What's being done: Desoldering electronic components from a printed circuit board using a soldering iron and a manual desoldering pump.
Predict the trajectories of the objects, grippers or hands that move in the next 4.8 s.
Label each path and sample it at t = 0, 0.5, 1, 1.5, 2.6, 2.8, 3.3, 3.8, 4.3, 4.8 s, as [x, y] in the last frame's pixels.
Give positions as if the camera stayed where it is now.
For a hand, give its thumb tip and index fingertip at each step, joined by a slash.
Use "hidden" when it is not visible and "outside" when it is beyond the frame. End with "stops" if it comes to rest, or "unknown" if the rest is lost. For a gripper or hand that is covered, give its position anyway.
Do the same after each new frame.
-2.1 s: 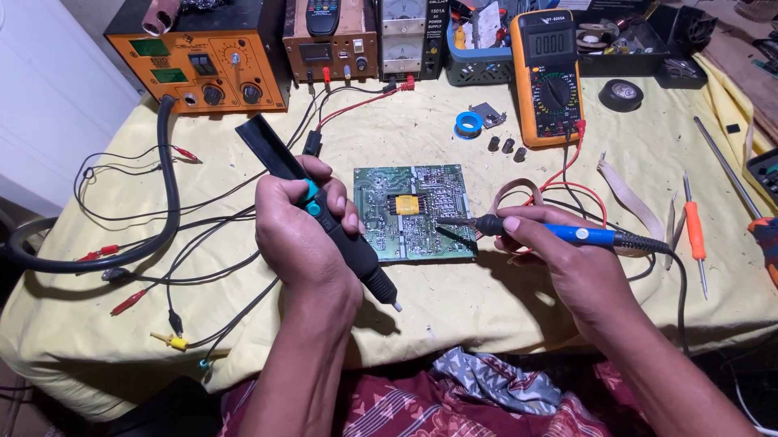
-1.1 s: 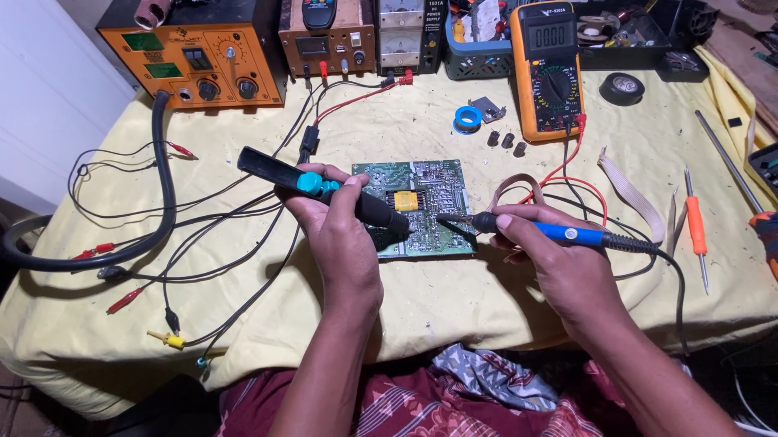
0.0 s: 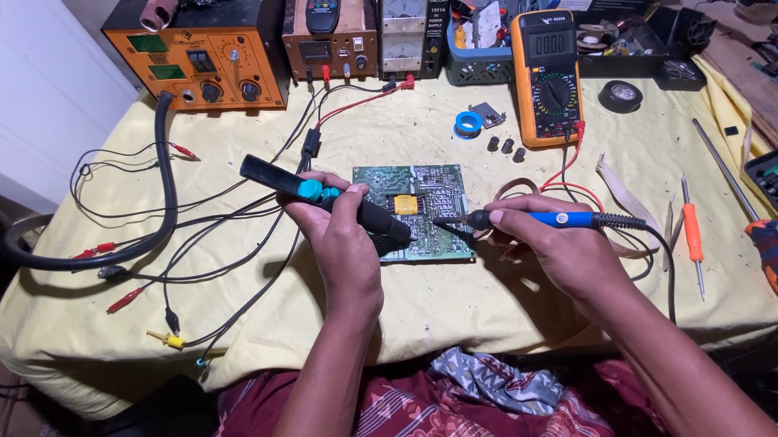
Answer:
left hand: [357, 191]/[319, 181] [360, 190]/[317, 183] [357, 194]/[313, 187] [354, 194]/[311, 187] [359, 193]/[319, 183] [359, 194]/[316, 183] [358, 194]/[314, 185] [344, 177]/[303, 160] [334, 168]/[315, 162] [316, 164]/[310, 163]

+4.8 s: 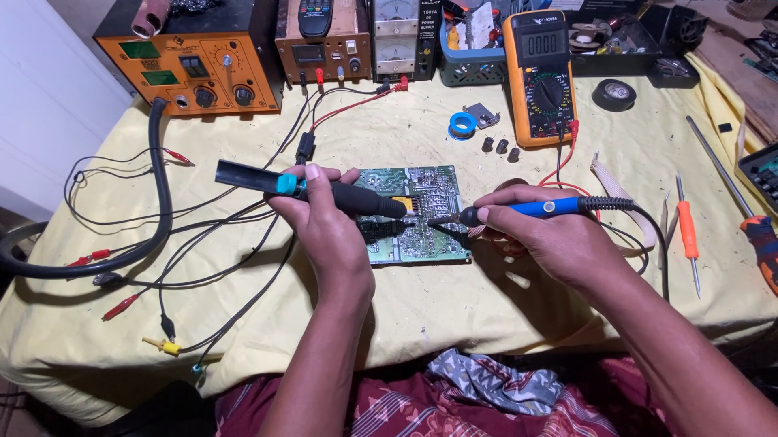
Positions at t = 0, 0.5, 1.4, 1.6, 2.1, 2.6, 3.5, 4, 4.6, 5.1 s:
black and teal desoldering pump: [315, 191] [338, 180] [370, 163] [321, 168] [311, 201] [302, 182] [300, 193] [306, 199] [313, 194] [320, 202]
blue soldering iron: [528, 211] [527, 211] [534, 210] [569, 210] [567, 231] [551, 240] [535, 231] [531, 222] [537, 229] [535, 236]
left hand: [308, 169]/[303, 168] [348, 162]/[333, 159] [382, 143]/[373, 138] [328, 140]/[313, 127] [272, 151]/[300, 153] [286, 153]/[271, 162] [293, 169]/[278, 172] [297, 172]/[275, 167] [306, 172]/[302, 169] [319, 180]/[309, 174]
right hand: [481, 217]/[472, 208] [480, 216]/[472, 207] [487, 211]/[480, 203] [533, 197]/[522, 192] [533, 217]/[521, 210] [510, 229]/[501, 227] [490, 229]/[482, 227] [485, 224]/[475, 224] [492, 226]/[481, 224] [493, 228]/[480, 225]

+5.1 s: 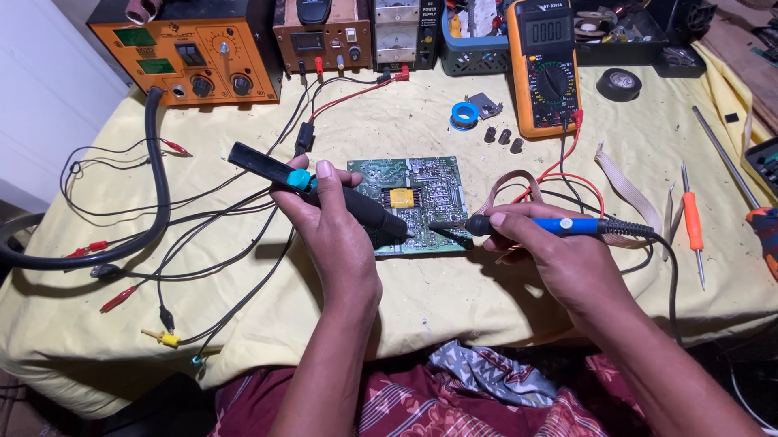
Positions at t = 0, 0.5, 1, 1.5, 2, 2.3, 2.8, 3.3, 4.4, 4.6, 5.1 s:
black and teal desoldering pump: [320, 191] [322, 190] [320, 191] [320, 191] [325, 187] [325, 188] [328, 185] [329, 186] [337, 182] stops
blue soldering iron: [539, 226] [542, 224] [532, 215] stops
left hand: [318, 168]/[308, 162] [320, 168]/[309, 161] [321, 170]/[308, 162] [322, 170]/[309, 163] [338, 168]/[315, 156] [338, 168]/[315, 156] [342, 167]/[318, 152] [347, 164]/[317, 154] [361, 166]/[328, 145] stops
right hand: [496, 218]/[483, 215] [499, 216]/[486, 215] [487, 210]/[479, 225] [485, 208]/[481, 226] [486, 205]/[483, 228] [484, 206]/[481, 224] [485, 207]/[483, 225] [485, 214]/[481, 220] stops

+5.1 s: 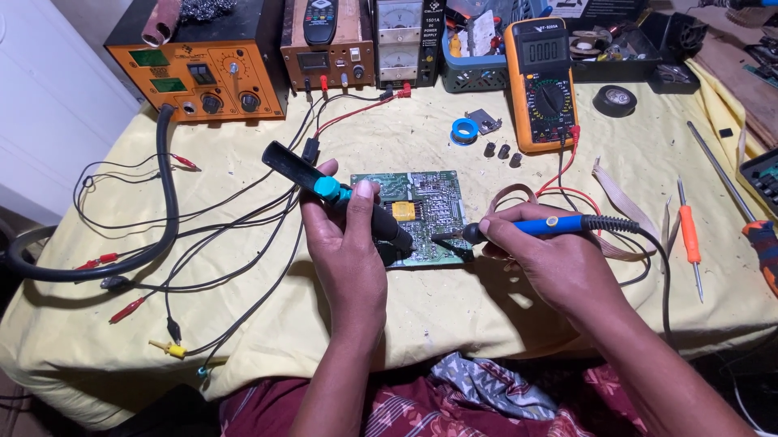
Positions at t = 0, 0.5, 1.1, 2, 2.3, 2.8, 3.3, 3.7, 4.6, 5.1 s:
black and teal desoldering pump: [342, 198] [342, 198] [339, 201] [340, 190] [340, 190] [344, 193] [352, 190] [376, 177] [324, 210] [308, 200]
blue soldering iron: [531, 227] [531, 231] [533, 236] [533, 232] [533, 232] [533, 233] [533, 233] [536, 236] [576, 237] [580, 226]
left hand: [366, 183]/[334, 164] [363, 184]/[335, 167] [360, 185]/[334, 170] [354, 175]/[328, 158] [353, 174]/[329, 159] [354, 176]/[331, 162] [364, 176]/[342, 162] [396, 167]/[382, 159] [283, 173]/[316, 173] [274, 176]/[310, 172]
right hand: [486, 232]/[479, 232] [484, 230]/[477, 228] [490, 235]/[481, 229] [490, 231]/[483, 229] [491, 233]/[483, 228] [491, 235]/[483, 228] [490, 232]/[481, 226] [494, 236]/[487, 231] [547, 217]/[531, 215] [571, 210]/[563, 210]

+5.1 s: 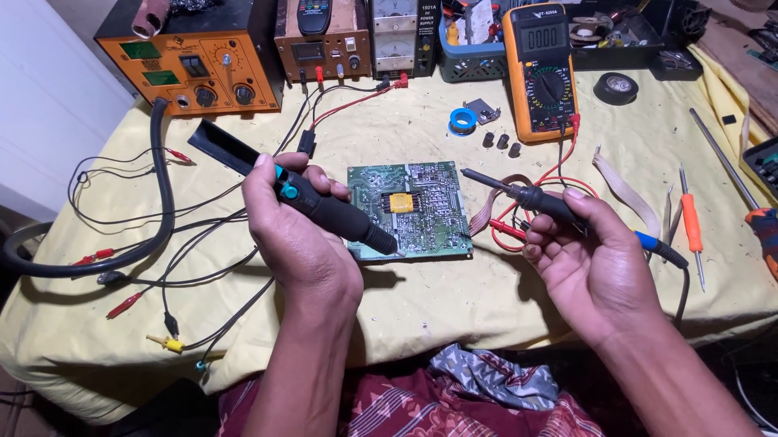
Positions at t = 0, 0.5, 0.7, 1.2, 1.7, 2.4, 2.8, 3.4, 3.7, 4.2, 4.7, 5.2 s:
black and teal desoldering pump: [298, 191] [298, 194] [299, 196] [300, 195] [316, 196] [323, 203] [318, 201] [322, 202] [322, 203] [322, 204] [322, 204] [308, 190]
blue soldering iron: [576, 214] [540, 230] [536, 227] [556, 221] [539, 230] [519, 231] [527, 229] [521, 232] [523, 229] [513, 217] stops
left hand: [263, 165]/[299, 162] [287, 171]/[302, 180] [290, 175]/[301, 181] [310, 169]/[295, 167] [321, 176]/[309, 184] [329, 182]/[316, 190] [326, 182]/[311, 189] [330, 184]/[315, 192] [329, 183]/[316, 191] [330, 185]/[313, 190] [329, 184]/[313, 186] [314, 172]/[290, 161]
right hand: [567, 197]/[559, 198] [500, 214]/[493, 219] [496, 213]/[491, 216] [518, 199]/[511, 196] [496, 221]/[489, 218] [477, 221]/[469, 223] [484, 216]/[476, 224] [480, 217]/[471, 224] [482, 214]/[474, 220] [470, 210]/[468, 224] stops

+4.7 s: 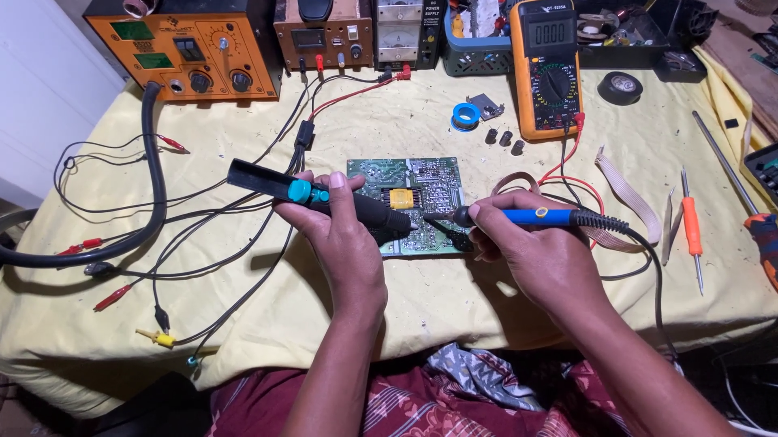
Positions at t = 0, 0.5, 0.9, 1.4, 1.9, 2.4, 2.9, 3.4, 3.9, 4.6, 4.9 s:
black and teal desoldering pump: [322, 198] [309, 184] [310, 186] [317, 167] [337, 156] [354, 141] [335, 118] [293, 165] [308, 156] [312, 160] [317, 162]
blue soldering iron: [520, 217] [521, 215] [516, 226] [515, 227] [515, 226] [517, 226] [572, 214] [588, 236] [549, 246] [533, 245] [529, 237]
left hand: [331, 177]/[313, 179] [315, 165]/[290, 152] [318, 168]/[293, 155] [318, 151]/[304, 139] [337, 135]/[323, 122] [364, 121]/[355, 108] [340, 91]/[333, 85] [236, 106]/[290, 128] [301, 113]/[299, 116] [319, 128]/[307, 126] [329, 135]/[314, 126]
right hand: [475, 209]/[471, 219] [476, 209]/[471, 220] [470, 214]/[464, 227] [469, 217]/[463, 224] [470, 217]/[462, 223] [470, 216]/[462, 222] [524, 193]/[515, 200] [549, 211]/[539, 214] [508, 228]/[498, 235] [490, 232]/[481, 237] [482, 227]/[476, 230]

